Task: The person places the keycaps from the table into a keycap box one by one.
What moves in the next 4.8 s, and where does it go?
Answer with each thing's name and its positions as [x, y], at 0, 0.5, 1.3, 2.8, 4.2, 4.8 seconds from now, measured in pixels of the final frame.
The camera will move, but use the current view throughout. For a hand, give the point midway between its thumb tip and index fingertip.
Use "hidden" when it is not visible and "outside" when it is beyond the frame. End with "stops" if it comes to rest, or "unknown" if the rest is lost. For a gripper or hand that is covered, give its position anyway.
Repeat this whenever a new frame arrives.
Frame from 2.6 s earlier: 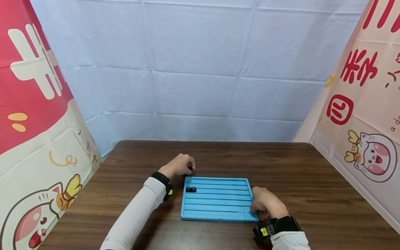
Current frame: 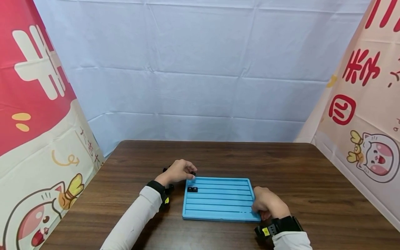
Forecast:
black keycap: [193, 174] [193, 174] [193, 174] [200, 188] stops
left hand: [200, 175] [199, 176] [199, 176] [207, 189] stops

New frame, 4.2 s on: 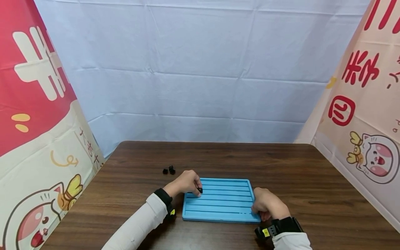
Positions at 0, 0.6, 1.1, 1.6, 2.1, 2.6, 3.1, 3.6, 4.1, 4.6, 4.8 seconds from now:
left hand: [206, 192] [206, 191] [209, 185] [208, 182] [204, 179] [197, 175] [196, 172] [196, 172] [197, 174] [193, 176] [192, 176]

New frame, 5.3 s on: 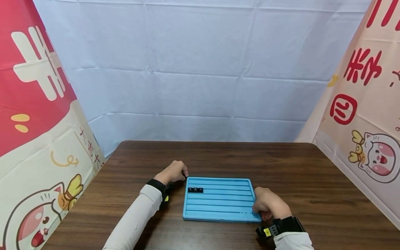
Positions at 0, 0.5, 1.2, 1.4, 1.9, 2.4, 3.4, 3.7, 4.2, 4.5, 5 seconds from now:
black keycap: [184, 174] [185, 172] [188, 171] [188, 173] [189, 174] [190, 174] [192, 174] [192, 175] [194, 175] [194, 175] [197, 177]
left hand: [190, 177] [191, 175] [196, 174] [196, 174] [196, 175] [196, 176] [199, 176] [198, 177] [200, 177] stops

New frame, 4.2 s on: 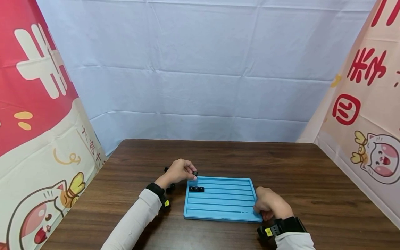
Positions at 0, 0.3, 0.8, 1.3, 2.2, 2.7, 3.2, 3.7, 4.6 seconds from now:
black keycap: [195, 174] [196, 174] [198, 176] [202, 180] [207, 186] [208, 189] stops
left hand: [201, 176] [201, 176] [203, 178] [207, 181] [212, 187] [212, 190] [212, 191] [214, 188] [212, 178]

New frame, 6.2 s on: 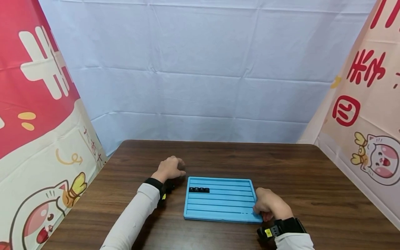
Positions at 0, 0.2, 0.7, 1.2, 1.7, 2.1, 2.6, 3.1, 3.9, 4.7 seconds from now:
black keycap: hidden hidden hidden hidden hidden hidden hidden [177, 167] [181, 168] [185, 168]
left hand: [189, 169] [188, 168] [186, 168] [182, 168] [182, 171] [180, 170] [180, 168] [182, 167] [187, 167] [190, 170]

